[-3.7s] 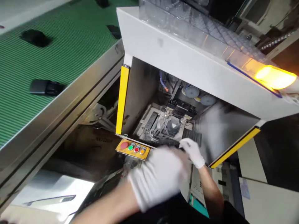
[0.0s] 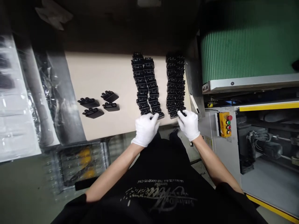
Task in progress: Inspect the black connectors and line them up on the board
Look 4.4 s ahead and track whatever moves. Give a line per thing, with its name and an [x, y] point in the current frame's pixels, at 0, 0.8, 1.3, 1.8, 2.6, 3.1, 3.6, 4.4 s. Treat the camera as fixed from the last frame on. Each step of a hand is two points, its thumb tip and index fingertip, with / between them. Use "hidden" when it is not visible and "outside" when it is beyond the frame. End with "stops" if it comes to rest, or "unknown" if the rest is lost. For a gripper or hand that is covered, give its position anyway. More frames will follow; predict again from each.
handful of black connectors: hidden hidden [160, 129] [286, 147] outside outside outside outside
handful of black connectors: [182, 113] [198, 120] [212, 126] [256, 145] outside outside stops
left hand: [159, 120]/[158, 115] [163, 117]/[163, 119] [169, 127]/[167, 122] [295, 152]/[284, 149] outside outside unknown
right hand: [179, 117]/[178, 111] [172, 117]/[171, 119] [208, 127]/[206, 121] unknown

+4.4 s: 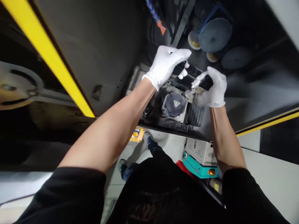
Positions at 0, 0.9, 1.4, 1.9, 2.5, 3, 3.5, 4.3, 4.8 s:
left hand: [188, 52]/[188, 66] [155, 116]/[156, 111] outside outside outside outside outside outside unknown

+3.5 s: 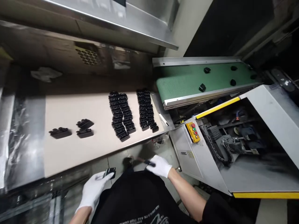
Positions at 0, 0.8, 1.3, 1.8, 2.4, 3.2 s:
black connector: [110, 173] outside outside outside stops
black connector: [60, 133] [60, 133] [60, 133] [67, 133] [97, 200] outside
black air blow gun: [149, 162] [142, 175] hidden hidden [141, 165] [143, 169]
left hand: [112, 173]/[106, 173] outside/[99, 213] outside [64, 137]/[64, 128] [98, 202]/[100, 197] outside
right hand: [145, 168]/[149, 166] [148, 176]/[151, 174] [144, 167]/[145, 169] unknown

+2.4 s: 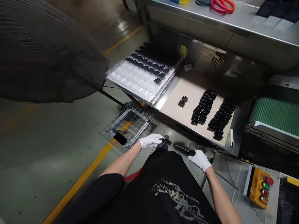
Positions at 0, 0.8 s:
black connector: [162, 142] [143, 90]
black air blow gun: [188, 151] [184, 156]
left hand: [165, 142]/[164, 141] [143, 90]/[141, 88]
right hand: [190, 156]/[191, 159] [184, 160]/[185, 161]

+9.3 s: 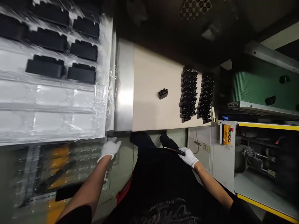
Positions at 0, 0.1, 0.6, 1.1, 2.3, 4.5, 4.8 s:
black connector: [163, 94] [163, 94] [164, 98] [175, 149] [116, 164] hidden hidden
black air blow gun: [180, 152] [187, 149] [195, 142] [193, 138] [153, 153] [203, 157] [211, 133]
left hand: [126, 139]/[124, 138] [135, 145]/[132, 144] [170, 102]/[165, 94] [181, 150]/[171, 148] [117, 164]/[112, 165] [115, 149]/[112, 149] [123, 156]/[123, 155]
right hand: [179, 154]/[177, 153] [186, 150]/[183, 148] [195, 145]/[193, 144] [193, 143]/[195, 143] [153, 158]/[161, 157] [201, 156]/[203, 154] [210, 133]/[212, 132]

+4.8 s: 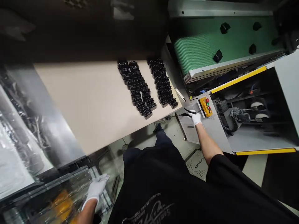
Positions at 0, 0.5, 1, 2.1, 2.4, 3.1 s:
black connector: [218, 56] [218, 56] [221, 50] [221, 52] [173, 62] [167, 62]
black connector: [225, 28] [225, 28] [225, 28] [200, 60] [154, 75] [135, 80]
left hand: [108, 175]/[107, 176] [156, 140]/[150, 142] [233, 32]/[228, 23] [215, 57]/[209, 33] [166, 80]/[159, 44] [148, 73]/[108, 34]
right hand: [187, 113]/[189, 111] [193, 114]/[192, 114] [217, 57]/[214, 56] [212, 60]/[220, 33] [170, 76]/[172, 33] [158, 74]/[158, 32]

